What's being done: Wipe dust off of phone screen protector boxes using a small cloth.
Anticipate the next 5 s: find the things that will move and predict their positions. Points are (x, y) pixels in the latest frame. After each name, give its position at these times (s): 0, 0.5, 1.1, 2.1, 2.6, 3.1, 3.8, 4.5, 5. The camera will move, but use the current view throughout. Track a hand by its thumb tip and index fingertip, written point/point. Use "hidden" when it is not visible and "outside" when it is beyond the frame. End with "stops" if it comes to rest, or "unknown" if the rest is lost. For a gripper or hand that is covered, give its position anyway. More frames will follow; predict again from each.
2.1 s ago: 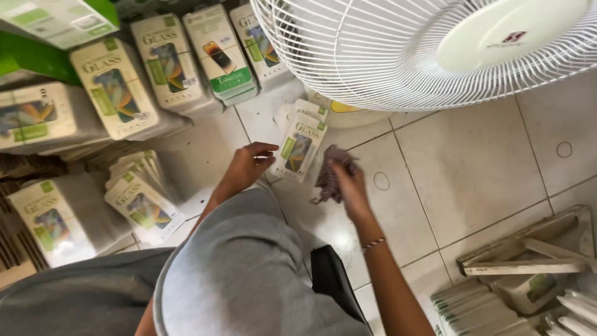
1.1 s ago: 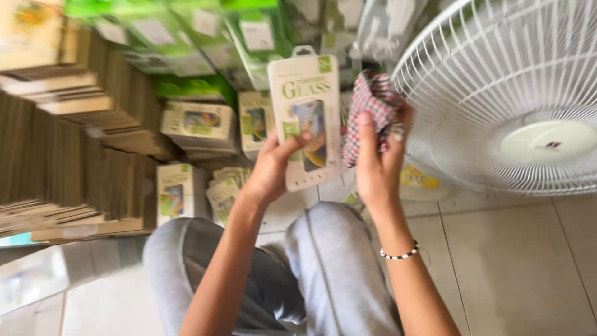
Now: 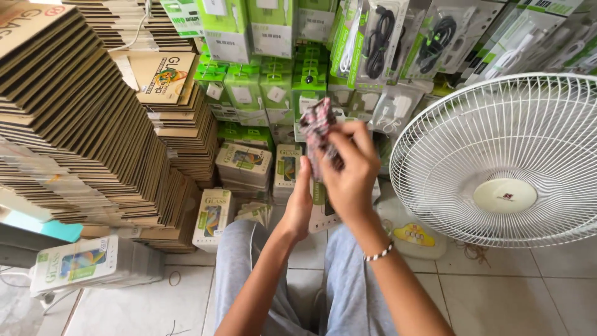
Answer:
red checkered cloth: (320, 131) (338, 123) (319, 160) (328, 206) (304, 228) (305, 175) (301, 215) (329, 202) (298, 235)
white screen protector box: (323, 191) (320, 180) (309, 176) (289, 184) (308, 184) (304, 195) (299, 196) (294, 186) (304, 192)
left hand: (301, 162)/(326, 153) (290, 168)/(332, 167) (282, 166)/(322, 165) (254, 175)/(296, 157) (258, 183)/(309, 171) (282, 180)/(310, 176) (287, 191)/(311, 184) (284, 185)/(300, 162) (292, 203)/(292, 174)
right hand: (320, 148)/(327, 135) (336, 131)/(341, 117) (316, 182)/(318, 164) (325, 227)/(325, 210) (310, 248)/(306, 229) (321, 198)/(305, 174) (313, 242)/(302, 219) (331, 220)/(330, 203) (314, 250)/(303, 234)

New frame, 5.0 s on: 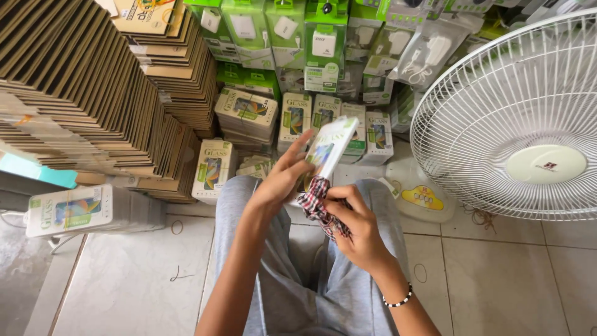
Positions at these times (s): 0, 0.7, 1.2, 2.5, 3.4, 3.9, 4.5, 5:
red checkered cloth: (319, 205) (307, 208) (354, 145) (363, 162) (370, 205) (295, 175) (261, 195) (275, 160)
white screen protector box: (326, 154) (326, 153) (337, 165) (338, 174) (295, 168) (303, 149) (259, 142) (264, 186)
left hand: (312, 167)/(313, 132) (313, 152)/(330, 166) (329, 183)/(340, 141) (330, 188)/(351, 154) (247, 141)/(299, 130) (255, 149)/(293, 142) (223, 141)/(255, 125) (236, 178)/(254, 173)
right hand: (335, 222)/(325, 205) (323, 221)/(311, 207) (359, 154)/(359, 140) (356, 168)/(360, 158) (380, 190)/(382, 179) (294, 198)/(292, 164) (269, 206)/(261, 181) (271, 158)/(277, 143)

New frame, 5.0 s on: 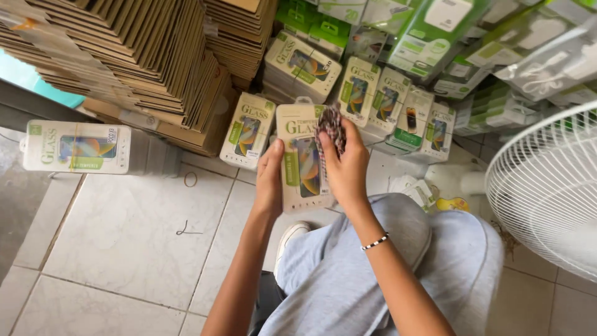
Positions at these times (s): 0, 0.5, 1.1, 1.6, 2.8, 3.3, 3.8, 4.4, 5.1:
red checkered cloth: (330, 133) (312, 150) (435, 117) (412, 218) (521, 128) outside outside (541, 148) (421, 226)
white screen protector box: (304, 157) (289, 148) (362, 229) stops
white screen protector box: (413, 194) (413, 194) (419, 190) (423, 186) (454, 147) (471, 166) (469, 170) (472, 149) (464, 150)
left hand: (277, 143)/(298, 140) (287, 162)/(282, 137) (353, 104)/(358, 80) (416, 188)/(416, 182) (434, 135)/(447, 136) (475, 151)/(486, 144) (437, 145)/(489, 142) (443, 140)/(488, 137) (414, 121)/(487, 132)
right hand: (327, 129)/(339, 112) (306, 142)/(315, 134) (431, 101)/(434, 91) (421, 205)/(418, 209) (513, 125)/(536, 119) (595, 116)/outside (588, 119)/outside (504, 182)/(561, 145) (424, 244)/(443, 212)

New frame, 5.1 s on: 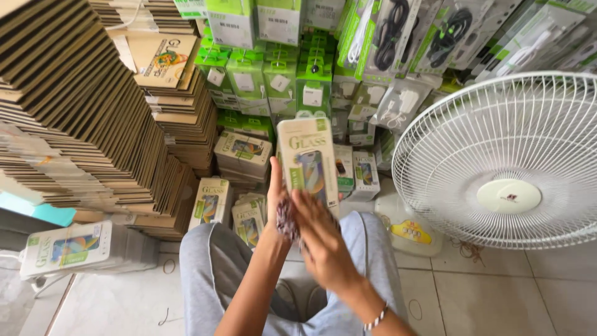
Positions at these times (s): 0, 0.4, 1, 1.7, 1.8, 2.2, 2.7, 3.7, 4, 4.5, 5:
red checkered cloth: (289, 217) (315, 155) (328, 163) (292, 223) (294, 222) (312, 219) (289, 195) (340, 181) (336, 180) (344, 161) (293, 218)
white screen protector box: (309, 170) (312, 185) (307, 183) (296, 174) (295, 174) (295, 173) (303, 200) (322, 188) (317, 188) (303, 212) (270, 206)
left hand: (271, 160)/(319, 157) (279, 172)/(325, 166) (277, 174)/(317, 163) (260, 168)/(306, 155) (253, 168)/(306, 153) (275, 173)/(289, 167) (303, 204)/(311, 199) (315, 202)/(332, 173) (310, 205)/(327, 172) (271, 176)/(303, 174) (260, 180)/(281, 178)
right hand: (302, 233)/(292, 202) (322, 174)/(323, 135) (328, 182)/(333, 147) (301, 232)/(292, 209) (306, 230)/(294, 210) (318, 224)/(308, 201) (303, 199)/(289, 180) (340, 188)/(337, 173) (342, 185)/(337, 170) (346, 158)/(341, 138) (303, 220)/(283, 194)

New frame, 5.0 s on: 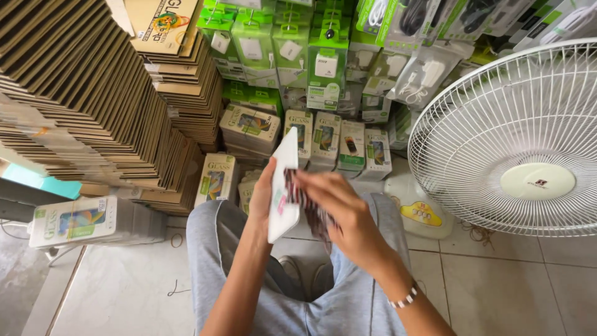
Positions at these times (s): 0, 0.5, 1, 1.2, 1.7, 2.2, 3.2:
red checkered cloth: (310, 203) (324, 118) (305, 188) (344, 173) (305, 227) (308, 146) (385, 169)
white screen protector box: (284, 185) (308, 153) (307, 151) (309, 163) (301, 180) (278, 175) (250, 200)
left hand: (273, 156)/(296, 155) (287, 137)/(311, 111) (262, 137)/(283, 111) (266, 142)/(285, 118) (280, 163)/(316, 161) (255, 169)/(270, 151) (309, 196)/(312, 185)
right hand: (320, 205)/(300, 178) (320, 143)/(329, 107) (317, 198)/(316, 165) (336, 183)/(347, 159) (313, 227)/(310, 199) (303, 145)/(306, 129) (376, 160)/(379, 156)

